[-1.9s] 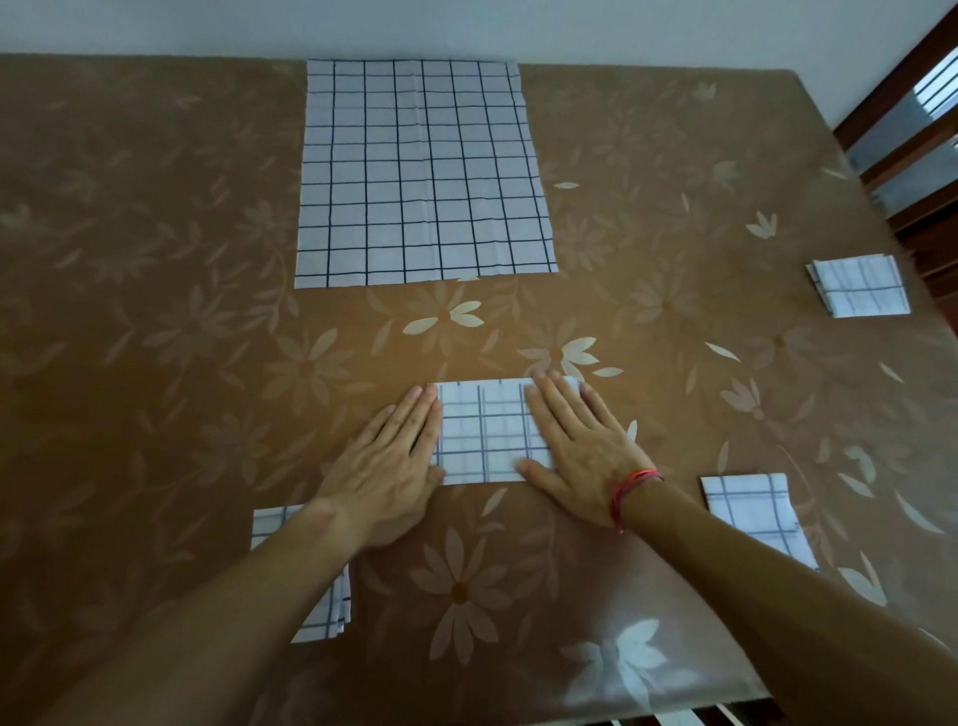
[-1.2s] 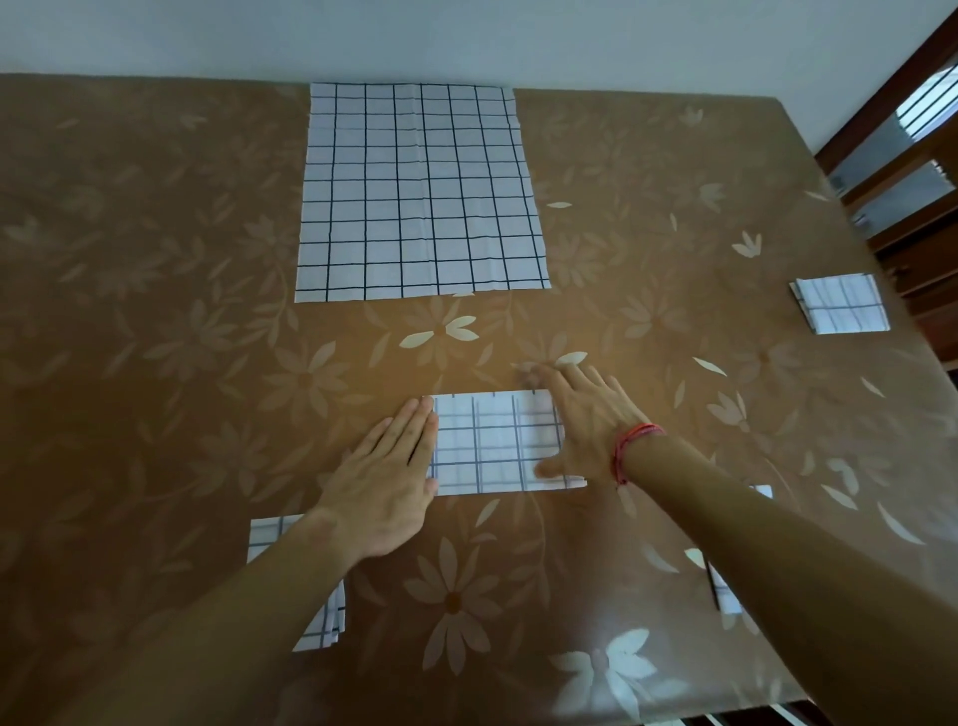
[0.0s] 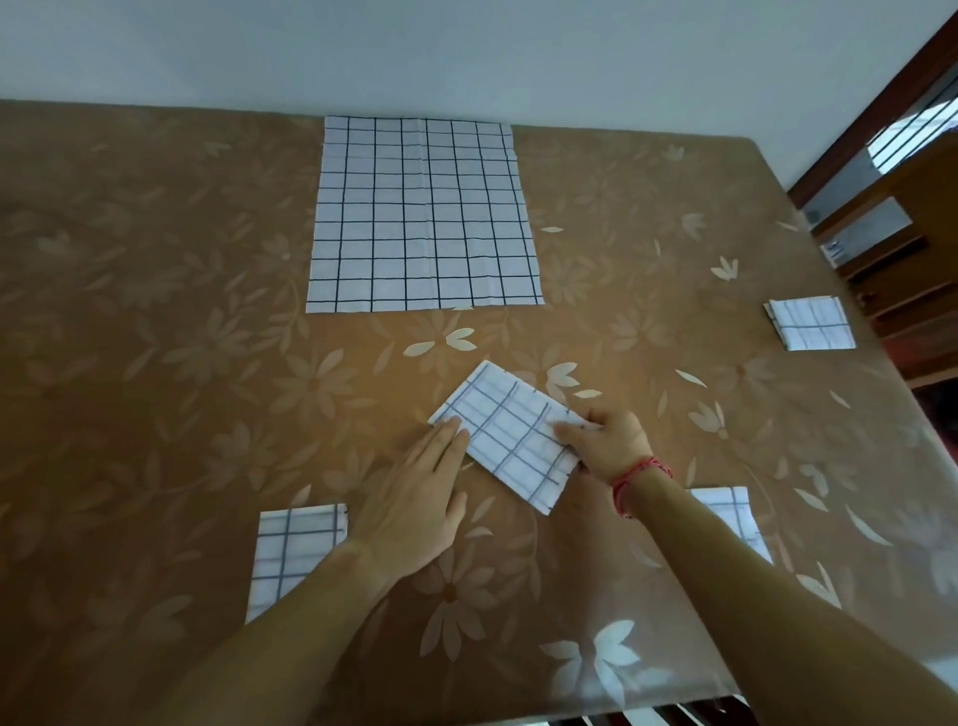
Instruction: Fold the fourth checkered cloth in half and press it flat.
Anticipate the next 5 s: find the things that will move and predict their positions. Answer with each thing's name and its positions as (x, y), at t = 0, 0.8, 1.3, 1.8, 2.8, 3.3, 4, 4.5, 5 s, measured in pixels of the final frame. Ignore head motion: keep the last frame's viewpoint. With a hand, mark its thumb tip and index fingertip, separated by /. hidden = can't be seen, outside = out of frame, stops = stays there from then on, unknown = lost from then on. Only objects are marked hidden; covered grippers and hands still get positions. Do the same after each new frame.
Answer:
white checkered cloth: (509, 434) (496, 497) (494, 492) (496, 464) (501, 448) (501, 448) (501, 448) (501, 448) (493, 468)
left hand: (467, 485)/(464, 423) (447, 539)/(457, 505) (454, 532)/(456, 508) (448, 480)/(444, 456) (446, 469)/(454, 425) (440, 471)/(453, 426) (445, 462)/(459, 414) (446, 452)/(462, 400) (457, 437)/(465, 407)
right hand: (555, 428)/(568, 442) (524, 555)/(555, 494) (529, 542)/(528, 488) (528, 485)/(538, 471) (472, 464)/(463, 417) (468, 464)/(473, 422) (521, 474)/(521, 423) (512, 476)/(501, 406) (512, 433)/(504, 433)

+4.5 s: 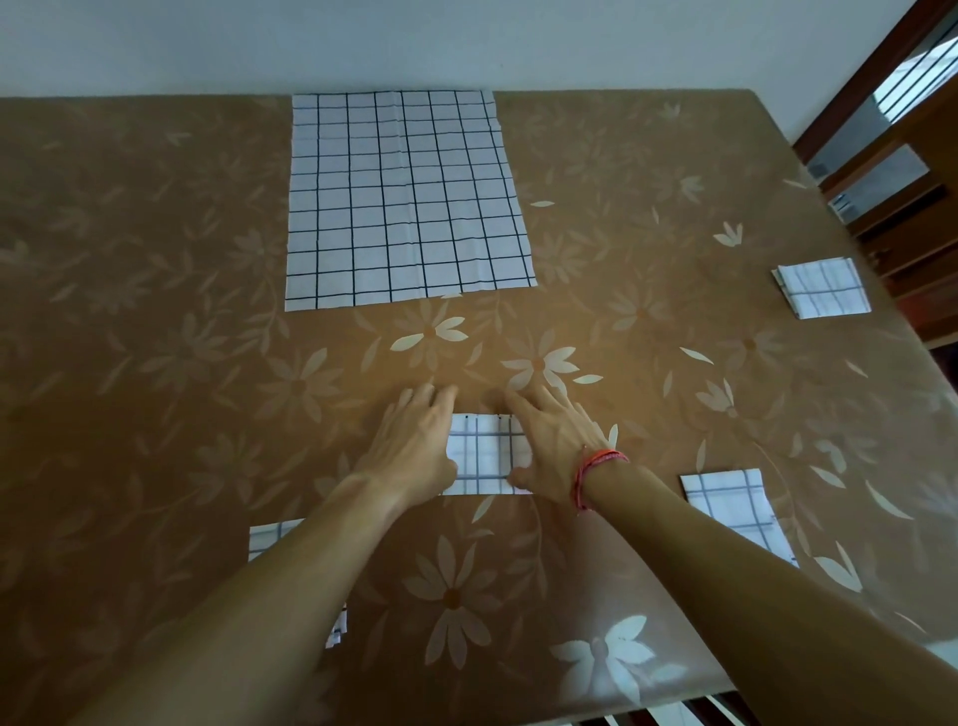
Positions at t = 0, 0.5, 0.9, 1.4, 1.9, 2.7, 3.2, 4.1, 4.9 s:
white checkered cloth: (488, 454) (489, 473) (487, 480) (312, 683) outside outside outside outside outside
left hand: (442, 452)/(456, 396) (451, 438)/(457, 406) (440, 437)/(442, 435) (318, 555)/(333, 550) (122, 668)/(153, 664) outside outside outside outside
right hand: (512, 473)/(497, 400) (510, 429)/(501, 429) (525, 435)/(529, 462) (435, 554)/(446, 613) (295, 599)/(309, 615) outside outside outside outside

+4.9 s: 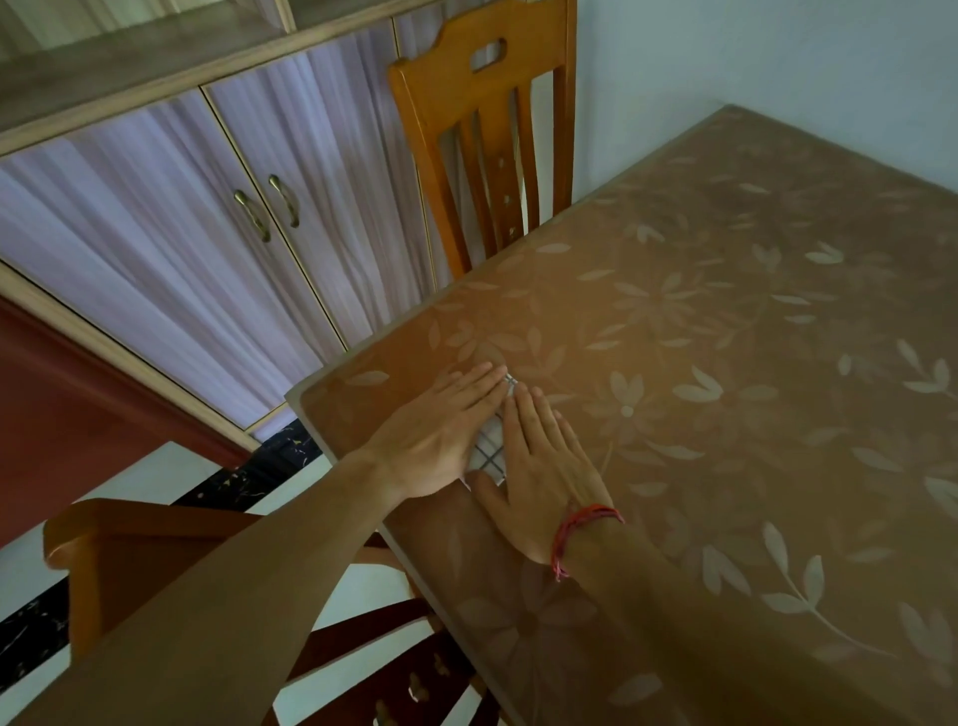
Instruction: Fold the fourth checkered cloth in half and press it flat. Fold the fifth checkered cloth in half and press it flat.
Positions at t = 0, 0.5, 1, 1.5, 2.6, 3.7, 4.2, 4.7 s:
right hand: (474, 458)/(515, 383) (473, 459)/(515, 385) (508, 490)/(542, 417) (544, 370)/(537, 408) (522, 357)/(506, 381) unknown

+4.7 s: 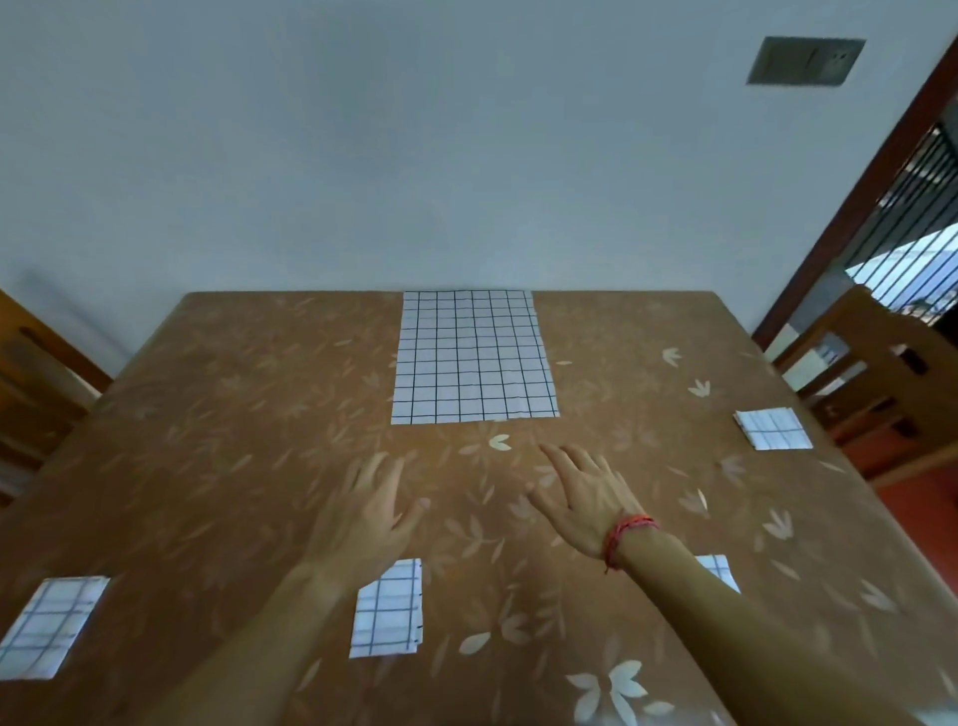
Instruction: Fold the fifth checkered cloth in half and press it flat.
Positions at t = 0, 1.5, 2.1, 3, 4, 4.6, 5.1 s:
white checkered cloth: (472, 353) (470, 355) (505, 399) (543, 508) (532, 476) stops
left hand: (427, 494)/(406, 460) (444, 430)/(436, 420) (441, 462)/(449, 453) (453, 568)/(458, 573) (509, 553)/(510, 521) (522, 577)/(518, 551) (513, 570)/(500, 552)
right hand: (529, 481)/(540, 437) (510, 425)/(523, 419) (576, 437)/(579, 425) (689, 563)/(680, 570) (612, 431)/(622, 442) (550, 529)/(551, 496) (529, 577)/(541, 555)

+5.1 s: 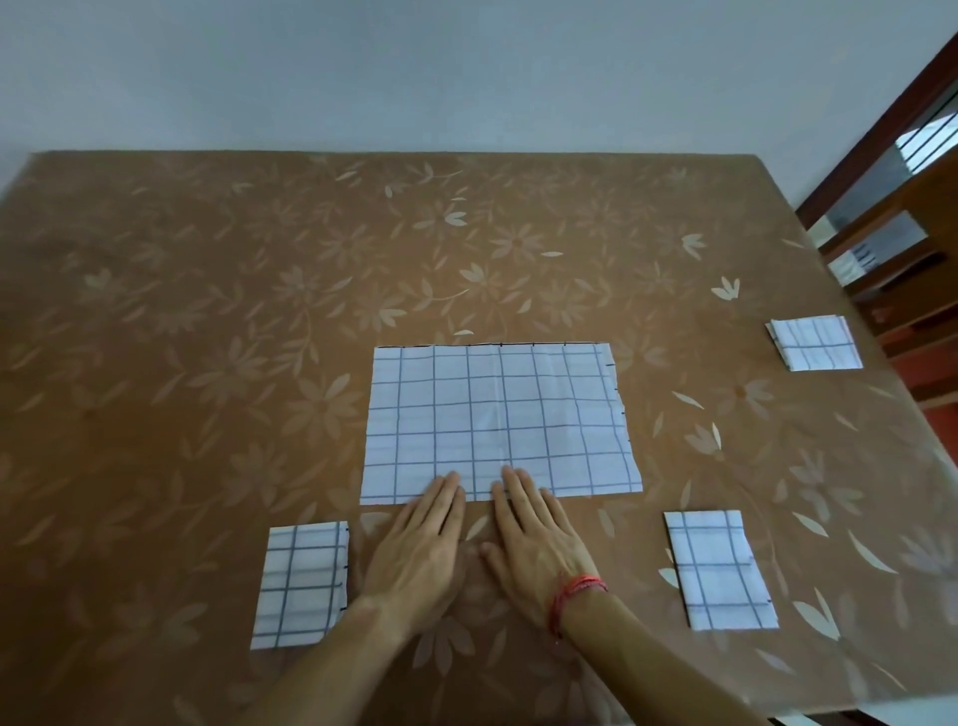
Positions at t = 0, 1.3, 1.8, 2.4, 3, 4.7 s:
white checkered cloth: (497, 419) (497, 419) (497, 419) (500, 416) (533, 387) (501, 436)
left hand: (467, 537)/(454, 506) (498, 461)/(489, 410) (511, 461)/(510, 406) (511, 462)/(511, 405) (554, 483)/(542, 412) (429, 458)/(421, 472)
right hand: (487, 544)/(507, 508) (591, 427)/(618, 411) (614, 397)/(616, 405) (593, 391)/(605, 405) (613, 415)/(618, 420) (569, 452)/(577, 450)

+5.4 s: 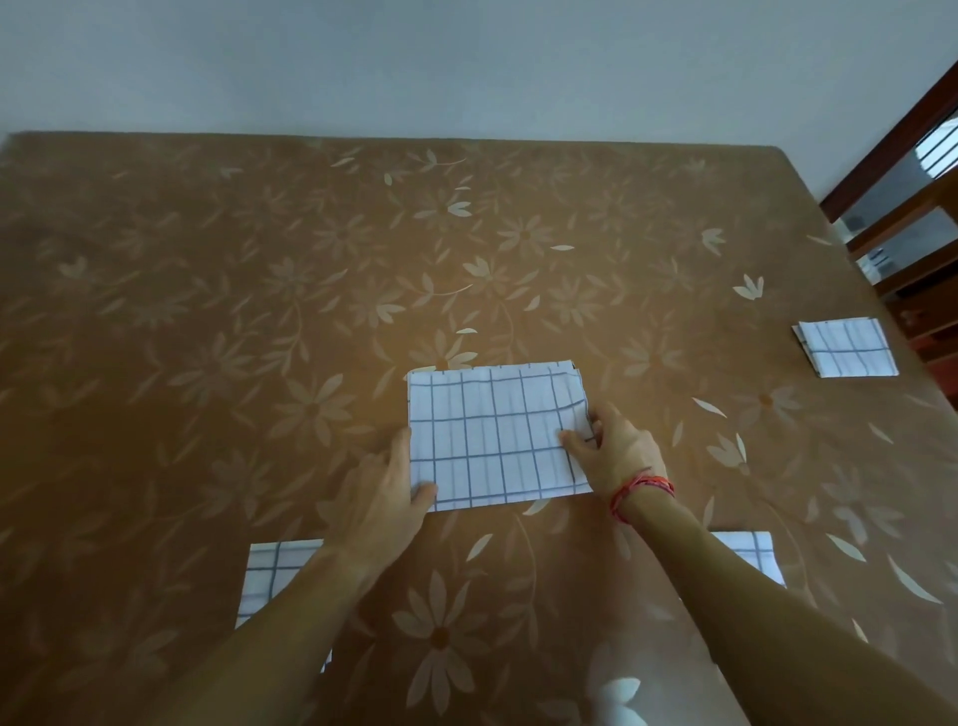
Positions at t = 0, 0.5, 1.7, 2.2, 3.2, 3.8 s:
left hand: (433, 477)/(417, 432) (486, 554)/(483, 505) (458, 552)/(431, 511) (459, 553)/(439, 499) (449, 563)/(439, 491) (460, 550)/(433, 481)
right hand: (567, 429)/(581, 423) (525, 507)/(531, 459) (507, 551)/(529, 485) (556, 533)/(583, 473) (541, 443)/(571, 436) (578, 418)/(579, 425)

